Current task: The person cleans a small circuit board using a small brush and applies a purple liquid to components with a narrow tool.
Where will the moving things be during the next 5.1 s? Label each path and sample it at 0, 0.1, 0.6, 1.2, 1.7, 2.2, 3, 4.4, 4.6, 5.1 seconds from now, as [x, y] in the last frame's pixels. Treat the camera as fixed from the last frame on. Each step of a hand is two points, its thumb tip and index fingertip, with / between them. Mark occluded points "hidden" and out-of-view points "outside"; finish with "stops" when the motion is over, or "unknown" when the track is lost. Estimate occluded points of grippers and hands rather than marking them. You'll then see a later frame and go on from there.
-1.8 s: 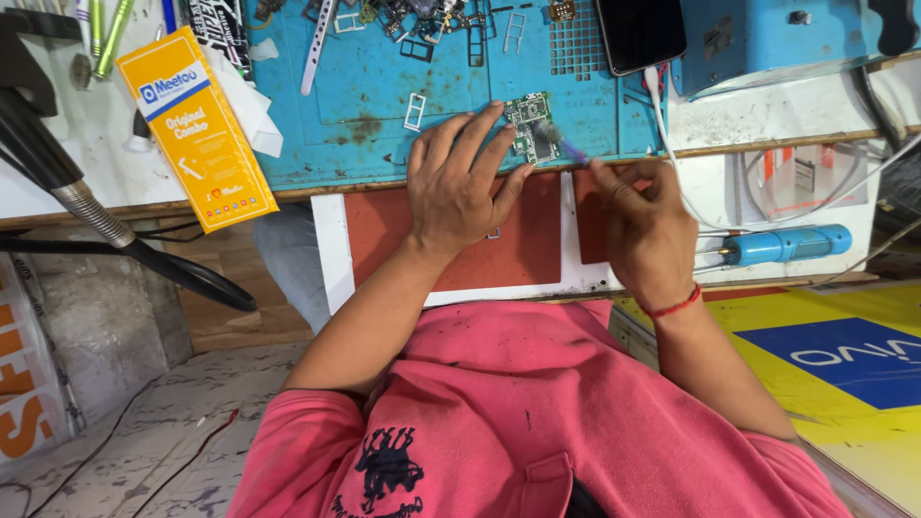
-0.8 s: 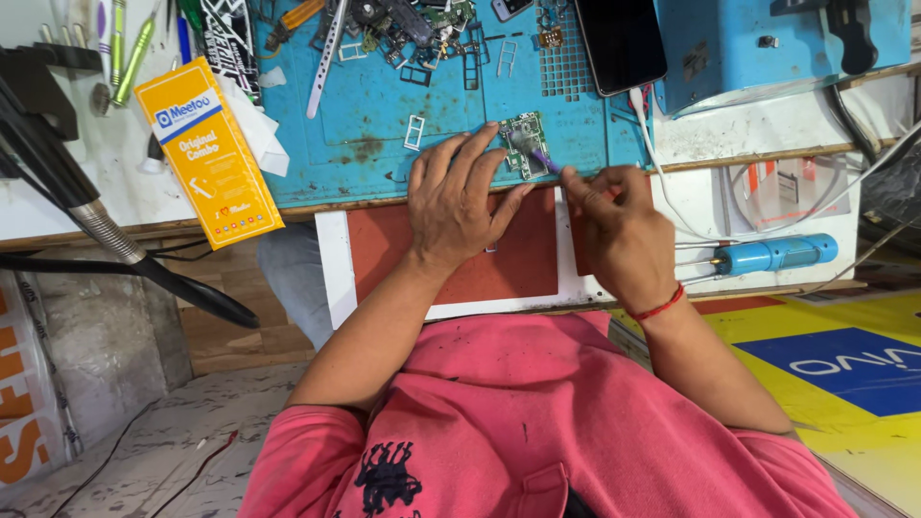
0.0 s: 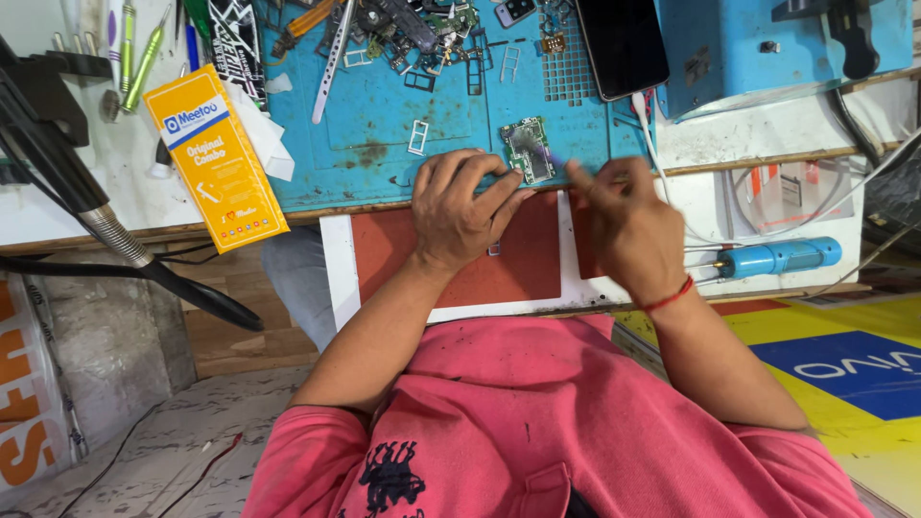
small green circuit board: [527, 150] [526, 151] [527, 147] [521, 140] [542, 116] [527, 147] [522, 148] [529, 151] stops
small purple-handled brush: [551, 155] [552, 152] [554, 182] [558, 185] [573, 160] [552, 173] [559, 179] [544, 177] [533, 178] [550, 173]
left hand: [529, 190]/[518, 176] [529, 194]/[516, 179] [527, 191]/[517, 179] [522, 186]/[514, 160] [533, 149]/[528, 121] [528, 182]/[509, 157] [520, 183]/[506, 162] [522, 180]/[504, 147] stops
right hand: [594, 202]/[569, 165] [599, 199]/[571, 162] [601, 219]/[577, 193] [611, 238]/[582, 198] [611, 217]/[592, 178] [586, 224]/[571, 184] [609, 234]/[577, 191] [586, 218]/[563, 181] [577, 220]/[549, 190] [588, 216]/[567, 177]

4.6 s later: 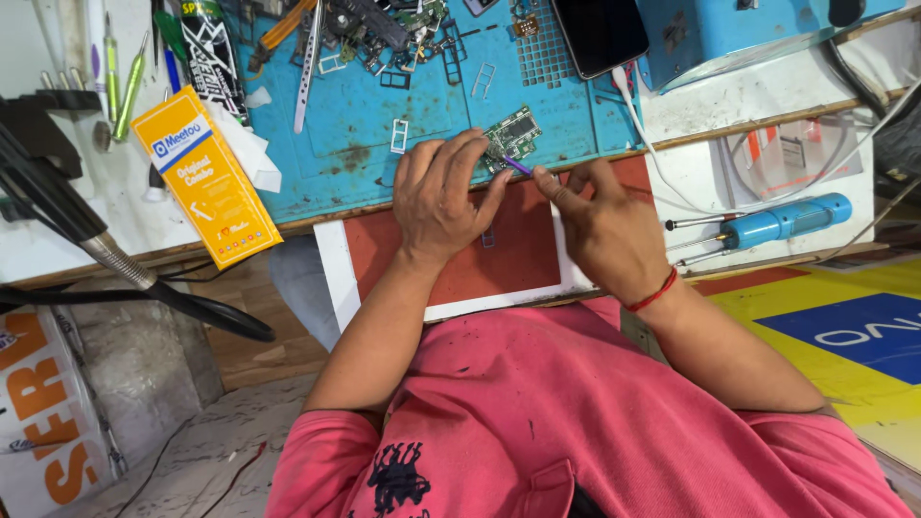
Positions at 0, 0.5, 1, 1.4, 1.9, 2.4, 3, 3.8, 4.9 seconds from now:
small purple-handled brush: [518, 165] [535, 159] [560, 134] [536, 161] [549, 164] [538, 160] [525, 132] [530, 161] [525, 158]
right hand: [567, 204]/[535, 176] [578, 198]/[551, 161] [606, 177]/[581, 143] [585, 214]/[564, 172] [598, 219]/[567, 170] [580, 218]/[556, 170] [566, 189]/[548, 150] [565, 197]/[545, 166] [574, 204]/[536, 168]

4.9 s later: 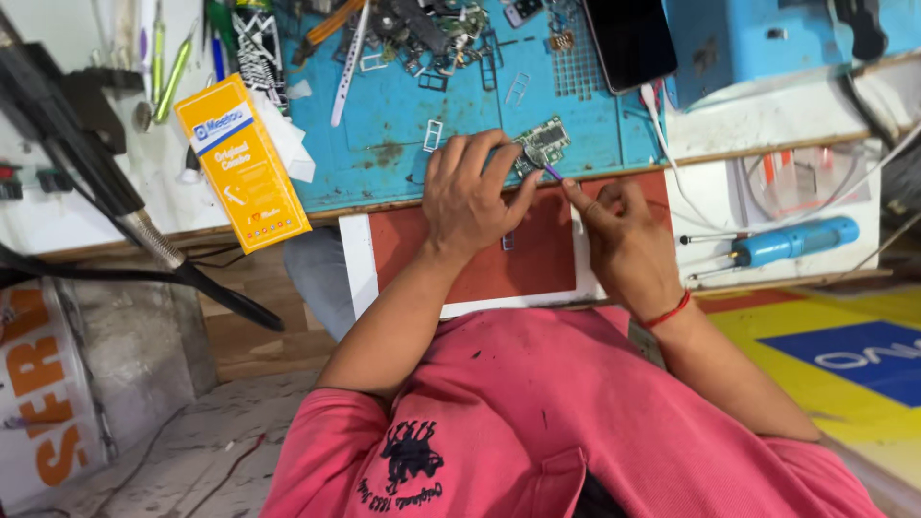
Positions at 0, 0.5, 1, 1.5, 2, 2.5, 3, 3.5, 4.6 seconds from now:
small purple-handled brush: [553, 173] [570, 151] [575, 149] [536, 170] [548, 174] [554, 167] [568, 162] [575, 145] [547, 167]
left hand: [535, 173]/[514, 149] [533, 170]/[513, 142] [534, 178]/[513, 142] [518, 172]/[503, 127] [524, 173]/[509, 134] stops
right hand: [597, 220]/[563, 183] [604, 203]/[589, 165] [600, 200]/[584, 156] [577, 215]/[548, 181] [588, 218]/[562, 179] [592, 216]/[570, 179] [599, 206]/[580, 167] [605, 197]/[588, 152] [586, 207]/[561, 171]

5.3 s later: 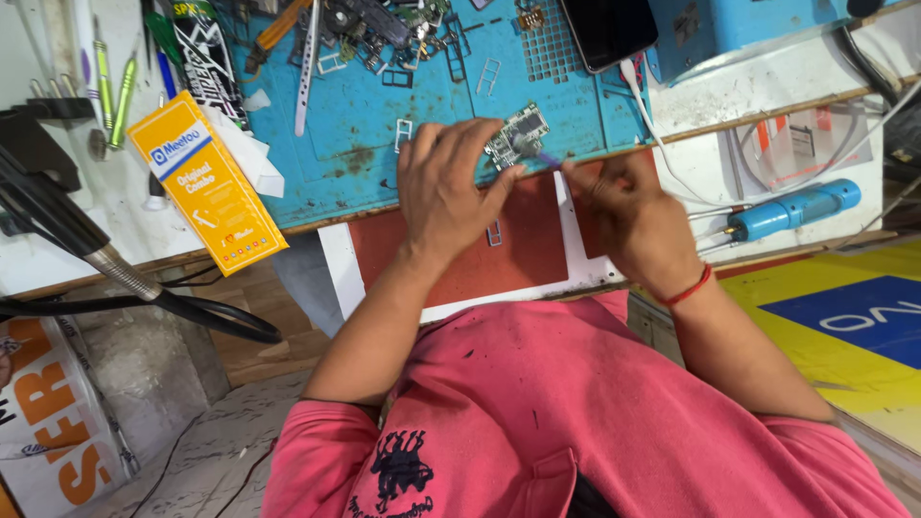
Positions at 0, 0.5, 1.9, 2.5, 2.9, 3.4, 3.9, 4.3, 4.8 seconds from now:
small green circuit board: [517, 137] [509, 154] [501, 176] [497, 167] [497, 159] [494, 152] stops
small purple-handled brush: [548, 160] [539, 163] [534, 170] [539, 185] [527, 156] [533, 185] [523, 171] [527, 186] [513, 176]
left hand: [515, 170]/[496, 124] [493, 174]/[500, 118] [509, 196]/[485, 152] [504, 193]/[477, 163] [505, 187]/[481, 158] stops
right hand: [594, 207]/[568, 167] [584, 217]/[553, 170] [575, 217]/[555, 180] [568, 235]/[553, 199] [559, 223]/[544, 181] [547, 240]/[533, 196] [544, 222]/[531, 180] [546, 239]/[536, 196] [552, 218]/[529, 179]

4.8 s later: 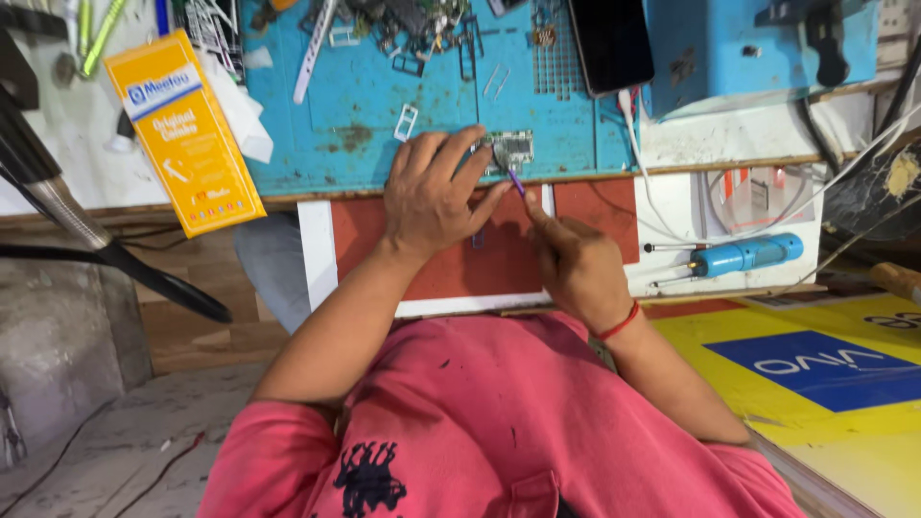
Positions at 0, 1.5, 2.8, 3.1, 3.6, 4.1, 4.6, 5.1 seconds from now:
small purple-handled brush: [515, 181] [516, 163] [540, 166] [548, 160] [544, 186] [542, 161] stops
left hand: [503, 186]/[484, 152] [483, 178]/[467, 186] [490, 179]/[480, 146] [490, 180]/[477, 159] [491, 179]/[481, 159] [489, 181]/[477, 162] [489, 172]/[484, 155] [492, 173]/[484, 157]
right hand: [546, 227]/[531, 186] [546, 217]/[528, 181] [566, 222]/[546, 185] [572, 215]/[562, 179] [568, 232]/[554, 189] [570, 224]/[558, 184] stops

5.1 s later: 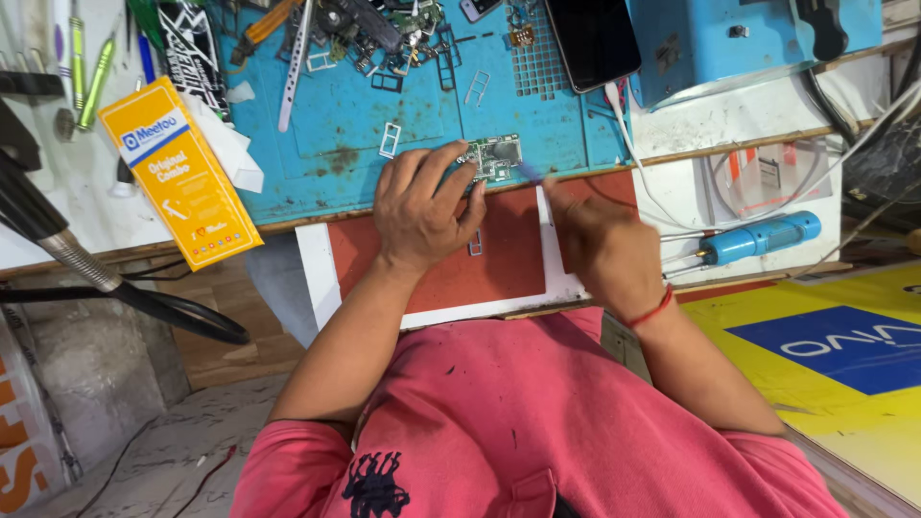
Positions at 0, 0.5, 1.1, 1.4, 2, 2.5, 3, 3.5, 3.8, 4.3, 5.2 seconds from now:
small green circuit board: [492, 158] [487, 160] [489, 165] [484, 162] [484, 162] [484, 162] [482, 171] [481, 171] [480, 173] [481, 175] [474, 179]
small purple-handled brush: [530, 170] [524, 156] [509, 194] [527, 172] [499, 183] [540, 149] [541, 167] [499, 195] [509, 196] [532, 161] [533, 163]
left hand: [480, 180]/[471, 165] [478, 181]/[469, 166] [479, 188]/[466, 163] [429, 191]/[433, 117] [349, 172]/[420, 143] [463, 188]/[456, 127] [476, 196]/[466, 138] [476, 191]/[459, 144] [475, 192]/[455, 152] [477, 194]/[458, 155] [470, 191]/[454, 165]
right hand: [563, 223]/[541, 185] [552, 212]/[531, 175] [551, 232]/[528, 194] [556, 219]/[540, 177] [539, 236]/[515, 194] [563, 216]/[543, 173] [562, 229]/[550, 191] [541, 241]/[521, 204] [547, 240]/[532, 204] [585, 194]/[552, 169] [567, 200]/[542, 180]

